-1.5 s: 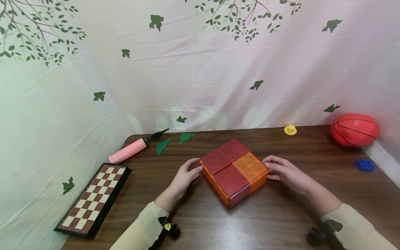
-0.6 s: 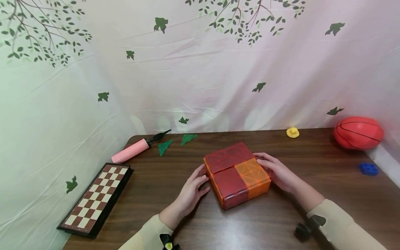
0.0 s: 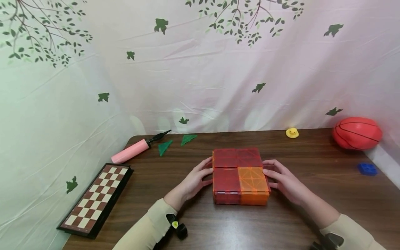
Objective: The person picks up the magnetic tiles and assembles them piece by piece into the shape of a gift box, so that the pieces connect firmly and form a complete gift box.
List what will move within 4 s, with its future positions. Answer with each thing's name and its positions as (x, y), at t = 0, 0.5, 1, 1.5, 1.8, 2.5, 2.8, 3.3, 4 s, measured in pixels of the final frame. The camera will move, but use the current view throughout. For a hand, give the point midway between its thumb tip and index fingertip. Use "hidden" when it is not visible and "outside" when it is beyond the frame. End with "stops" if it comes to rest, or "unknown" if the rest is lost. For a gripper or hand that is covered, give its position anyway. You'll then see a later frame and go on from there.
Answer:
green triangular magnetic tile: (164, 147) (164, 147) (169, 149) (177, 158) (175, 157) (178, 159) (186, 157) (217, 154) (228, 162)
left hand: (216, 163) (181, 152) (176, 160) (178, 163) (173, 159) (175, 159) (183, 157) (213, 154) (226, 162)

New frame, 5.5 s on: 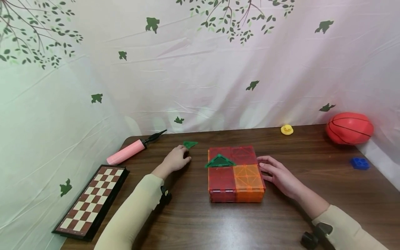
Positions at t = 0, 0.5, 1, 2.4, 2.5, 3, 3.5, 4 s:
green triangular magnetic tile: (189, 144) (192, 155) (192, 155) (229, 144) (235, 147) (242, 155) (245, 158) (246, 160)
left hand: (192, 154) (193, 159) (191, 156) (226, 143) (232, 146) (239, 153) (243, 156) (245, 160)

